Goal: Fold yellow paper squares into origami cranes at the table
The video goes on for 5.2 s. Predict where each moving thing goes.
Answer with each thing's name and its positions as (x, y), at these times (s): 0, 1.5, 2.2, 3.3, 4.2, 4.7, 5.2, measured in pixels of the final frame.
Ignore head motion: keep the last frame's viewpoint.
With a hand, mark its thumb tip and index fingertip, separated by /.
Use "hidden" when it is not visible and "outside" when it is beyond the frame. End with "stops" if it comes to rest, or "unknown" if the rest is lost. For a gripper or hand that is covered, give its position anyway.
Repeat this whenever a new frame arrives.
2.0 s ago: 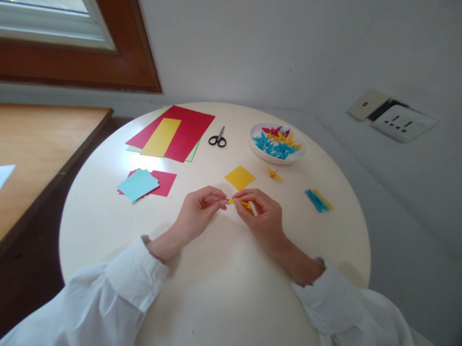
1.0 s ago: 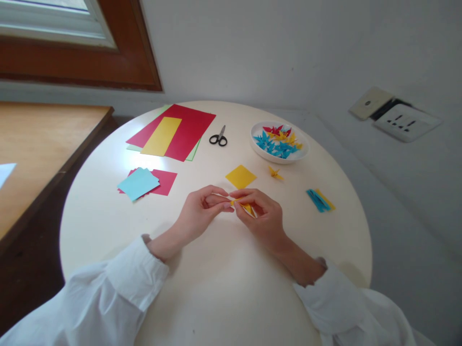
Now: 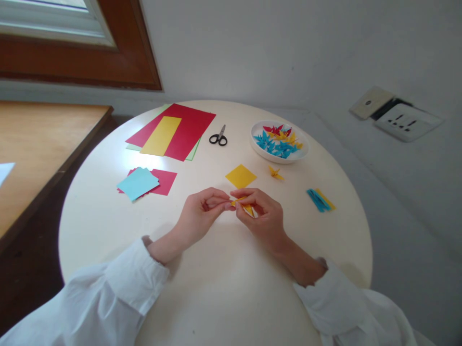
yellow origami crane: (241, 205) (243, 208) (231, 199) stops
left hand: (233, 204)/(229, 202) (235, 206)/(232, 198) (228, 198)/(221, 197) (227, 201)/(222, 195) (225, 200)/(225, 201) (220, 204)/(224, 201) (223, 201)/(225, 200)
right hand: (237, 206)/(238, 208) (233, 207)/(235, 210) (234, 203)/(235, 202) (234, 205)/(230, 205) (236, 198)/(233, 203) (232, 205)/(229, 206) (237, 202)/(232, 200)

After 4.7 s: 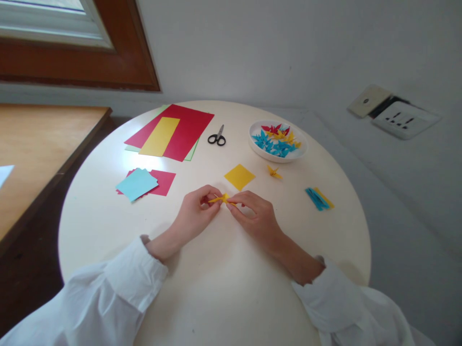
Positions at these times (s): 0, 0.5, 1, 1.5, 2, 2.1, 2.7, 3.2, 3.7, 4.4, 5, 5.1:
right hand: (231, 204)/(228, 205) (236, 202)/(231, 199) (235, 202)/(230, 202) (229, 200)/(226, 200) (228, 199)/(228, 200) (228, 199)/(228, 200) (228, 199)/(228, 199) (226, 201)/(226, 202) (227, 198)/(226, 195) stops

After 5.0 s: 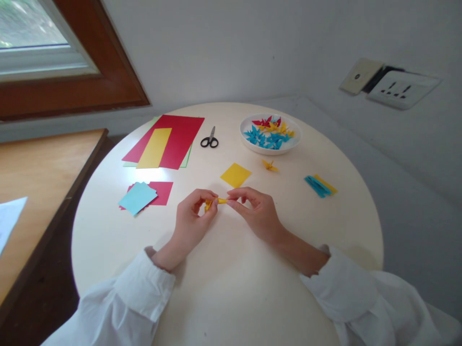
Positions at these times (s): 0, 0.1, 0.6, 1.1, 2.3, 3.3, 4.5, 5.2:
yellow origami crane: (218, 202) (218, 202) (218, 202) (218, 202) (219, 197) (224, 201) (223, 194) (187, 146)
left hand: (217, 202)/(216, 202) (217, 202)/(216, 203) (217, 203)/(216, 204) (216, 204)/(216, 203) (215, 203)/(216, 193) (217, 207)/(220, 199) (222, 202)/(218, 193) (189, 154)/(184, 154)
right hand: (227, 200)/(227, 195) (228, 200)/(227, 196) (229, 199)/(228, 198) (229, 200)/(227, 196) (230, 196)/(229, 187) (229, 200)/(228, 187) (235, 190)/(234, 179) (245, 162)/(241, 159)

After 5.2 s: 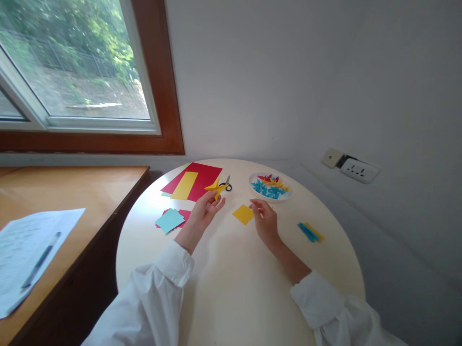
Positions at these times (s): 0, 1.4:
yellow origami crane: (217, 188) (235, 164)
left hand: (217, 193)/(214, 193) (227, 167)/(231, 162)
right hand: (253, 204)/(250, 201) (241, 165)/(238, 167)

